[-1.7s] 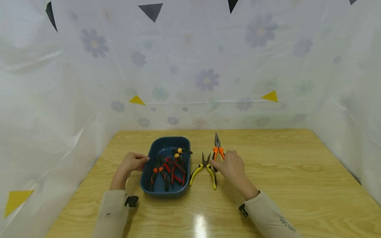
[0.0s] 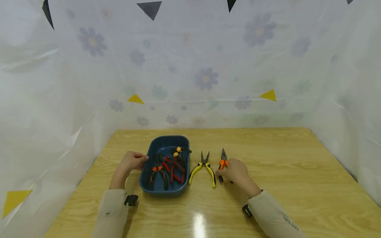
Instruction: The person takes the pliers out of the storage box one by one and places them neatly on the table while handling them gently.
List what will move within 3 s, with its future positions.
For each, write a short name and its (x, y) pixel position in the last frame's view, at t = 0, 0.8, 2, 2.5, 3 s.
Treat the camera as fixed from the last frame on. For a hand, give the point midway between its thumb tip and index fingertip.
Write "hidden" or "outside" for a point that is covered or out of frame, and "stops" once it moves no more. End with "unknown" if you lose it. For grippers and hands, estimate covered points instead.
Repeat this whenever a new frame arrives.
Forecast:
right hand: (223, 174) (222, 175) (223, 174) (222, 167) (202, 149)

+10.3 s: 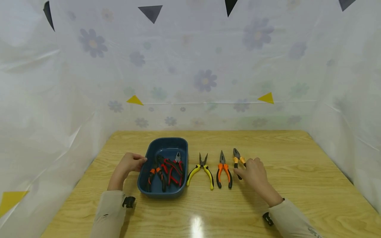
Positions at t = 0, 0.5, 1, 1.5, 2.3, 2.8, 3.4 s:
right hand: (242, 173) (242, 175) (241, 175) (240, 176) (239, 178) (240, 178) (233, 174)

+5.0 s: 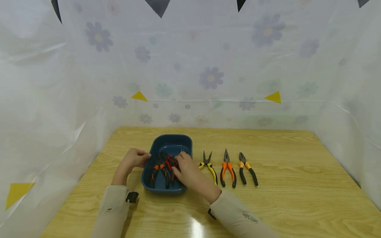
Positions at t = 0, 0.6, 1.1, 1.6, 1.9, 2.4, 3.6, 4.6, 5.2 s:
black pliers with orange-striped handles: (160, 168) (160, 168) (160, 168) (160, 167) (159, 168) (158, 168) (159, 166) (159, 158) (164, 156)
right hand: (175, 163) (160, 175) (156, 181) (154, 184) (155, 182) (156, 179) (155, 178) (159, 174) (164, 173)

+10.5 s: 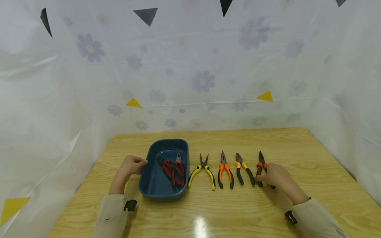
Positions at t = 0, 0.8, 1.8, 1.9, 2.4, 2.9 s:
right hand: (262, 181) (262, 181) (258, 175) (255, 174) (233, 168) (205, 159)

